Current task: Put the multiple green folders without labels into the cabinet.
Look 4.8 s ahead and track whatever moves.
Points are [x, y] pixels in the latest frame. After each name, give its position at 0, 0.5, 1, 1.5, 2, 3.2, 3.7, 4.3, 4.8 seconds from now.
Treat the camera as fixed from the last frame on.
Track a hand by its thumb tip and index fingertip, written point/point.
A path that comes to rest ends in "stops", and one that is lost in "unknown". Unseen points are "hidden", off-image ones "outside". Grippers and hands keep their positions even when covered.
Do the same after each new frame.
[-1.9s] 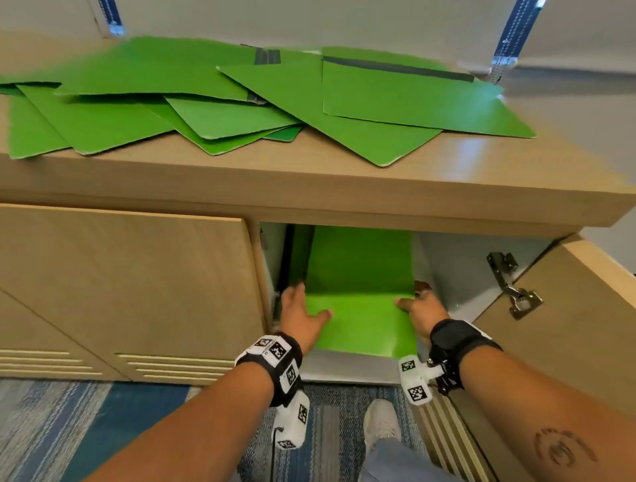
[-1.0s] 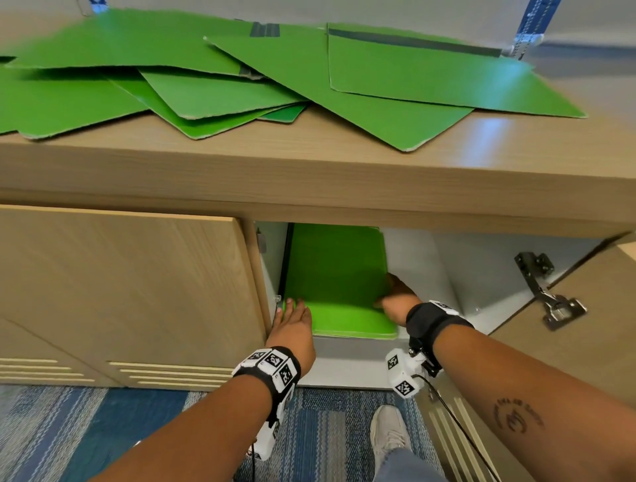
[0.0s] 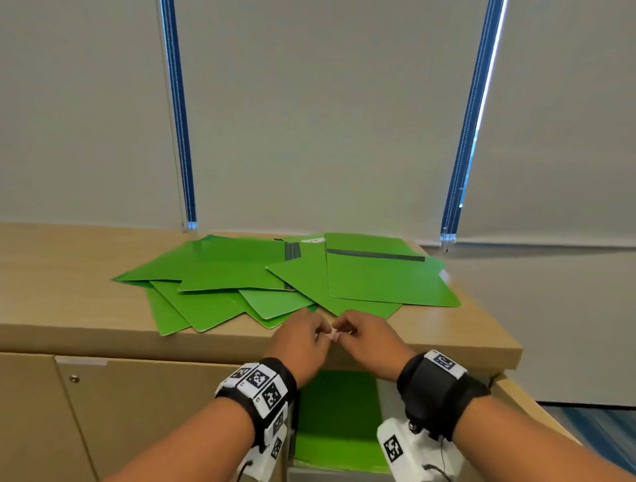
plain green folder: [383, 272] [383, 272] [370, 292] [332, 279] [350, 287] [331, 270] [338, 418] [361, 438] [341, 413]
left hand: [324, 330]/[331, 326] [327, 330]/[320, 309] [338, 351]/[332, 301] [345, 334]/[349, 317] [366, 338]/[343, 318] [249, 287]/[257, 290] [265, 433]/[266, 439] [313, 457]/[300, 435] [330, 475]/[324, 435]
right hand: [336, 334]/[332, 331] [342, 301]/[362, 290] [351, 362]/[358, 331] [393, 288]/[398, 300] [391, 321]/[383, 309] [395, 298]/[398, 278] [390, 459]/[389, 438] [402, 449]/[404, 438] [383, 416]/[378, 410]

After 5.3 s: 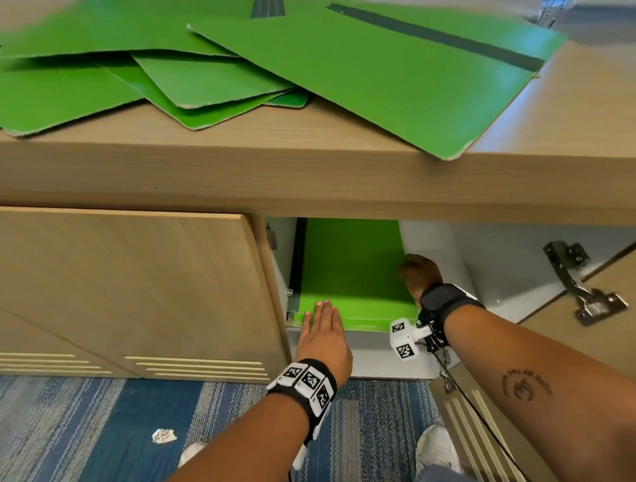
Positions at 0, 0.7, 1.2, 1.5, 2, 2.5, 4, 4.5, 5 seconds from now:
plain green folder: [352, 272] [351, 271] [372, 304] [372, 304] [372, 304] [372, 304] hidden hidden hidden
plain green folder: [397, 70] [397, 70] [397, 70] [397, 70] [375, 79] [387, 80] [359, 305] [390, 372] [371, 325]
left hand: [342, 343]/[333, 302] [341, 325]/[337, 306] [365, 243]/[388, 207] [394, 117]/[409, 62] [381, 148]/[389, 102] unknown
right hand: [398, 269]/[404, 259] [387, 282]/[400, 262] [366, 230]/[350, 208] [392, 50]/[377, 43] [462, 41]/[476, 26] outside [514, 278]/[479, 229] [478, 393]/[470, 366] [427, 291]/[424, 287]

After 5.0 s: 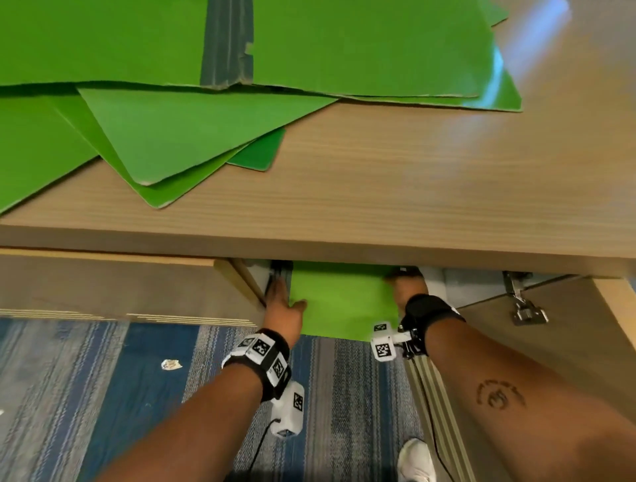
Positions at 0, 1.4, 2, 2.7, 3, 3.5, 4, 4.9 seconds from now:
plain green folder: [343, 300] [326, 283] [323, 299] stops
plain green folder: [231, 42] [231, 42] [231, 42] [239, 22] [230, 45] outside outside outside
left hand: [303, 300]/[279, 273] [309, 310]/[278, 287] [312, 289]/[307, 313] [300, 128]/[239, 21] [267, 130]/[259, 56] [50, 57]/outside unknown
right hand: [395, 273]/[394, 266] [374, 261]/[367, 263] [339, 303]/[337, 308] [367, 120]/[409, 139] [399, 135]/[423, 135] [426, 16]/[450, 108] outside/[349, 78] outside

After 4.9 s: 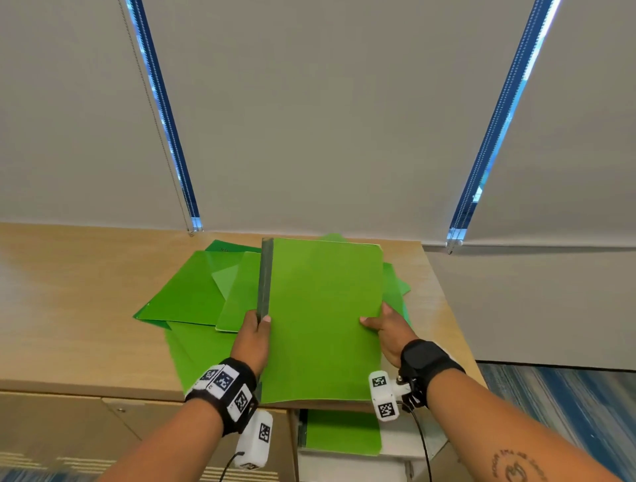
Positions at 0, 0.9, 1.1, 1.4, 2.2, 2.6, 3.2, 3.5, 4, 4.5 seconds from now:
plain green folder: [320, 320] outside outside [358, 463] [342, 430] [335, 430] [340, 418] stops
plain green folder: [241, 293] [241, 293] [241, 293] [241, 293] [241, 293] [241, 293] [241, 293] [241, 293] [318, 288] [310, 272]
left hand: [267, 316]/[268, 325] outside outside [313, 459]/[313, 453] [322, 465]/[308, 457] [324, 477]/[301, 459] [334, 435]/[327, 431] [341, 409]/[336, 423] [316, 337]/[295, 322] [307, 348]/[283, 322]
right hand: [361, 322]/[361, 302] outside/[387, 476] outside/[399, 481] outside/[401, 467] [382, 444]/[391, 424] [370, 430]/[370, 428] [348, 425]/[351, 429] [335, 431]/[344, 437] [379, 323]/[399, 315] [378, 312]/[400, 320]

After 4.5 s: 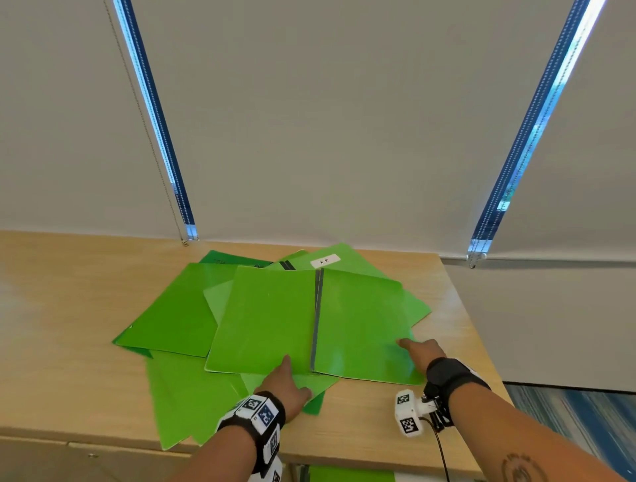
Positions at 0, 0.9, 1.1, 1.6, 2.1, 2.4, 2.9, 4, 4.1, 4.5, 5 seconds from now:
plain green folder: [316, 323] [308, 356] [306, 363] [307, 353] [314, 276] [342, 286] [328, 329] outside outside outside outside
left hand: [310, 388]/[283, 352] [333, 435]/[300, 373] [330, 432]/[299, 387] [325, 400]/[307, 377] [295, 317]/[304, 282] [283, 351]/[299, 320] [275, 331]/[272, 325] outside outside outside outside/[318, 481]
right hand: [395, 341]/[420, 350] [380, 376]/[425, 362] [379, 381]/[426, 365] [379, 384]/[400, 365] [332, 325]/[340, 315] [369, 308]/[380, 326] [382, 345]/[374, 316] outside outside outside [398, 469]/[400, 474]

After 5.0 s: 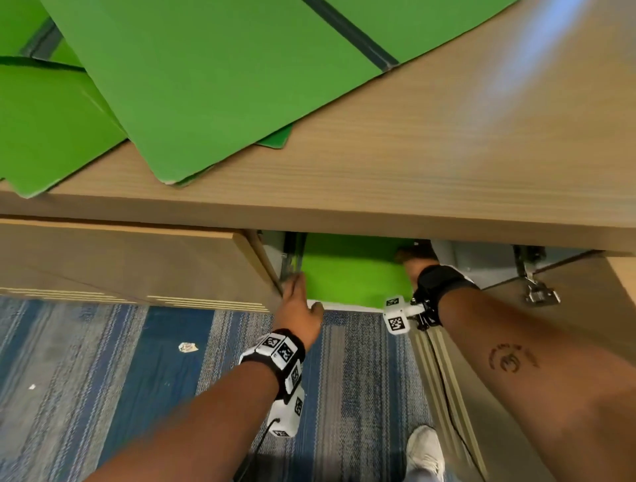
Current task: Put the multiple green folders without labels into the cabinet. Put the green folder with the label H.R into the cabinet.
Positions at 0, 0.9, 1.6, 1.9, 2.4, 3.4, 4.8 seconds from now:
plain green folder: [353, 269] [339, 262] [325, 221] [325, 221] [325, 221] [325, 221] hidden
green folder labeled H.R: [258, 65] [258, 65] [258, 65] [258, 65] [292, 45] outside [344, 239]
left hand: [319, 302]/[302, 271] [322, 327]/[296, 292] [336, 279]/[350, 265] [310, 57]/[329, 77] [282, 151]/[262, 74] unknown
right hand: [402, 259]/[403, 265] [375, 240]/[379, 241] [341, 290]/[337, 298] [338, 118]/[324, 130] [392, 10]/[407, 53] outside [435, 342]/[418, 309]

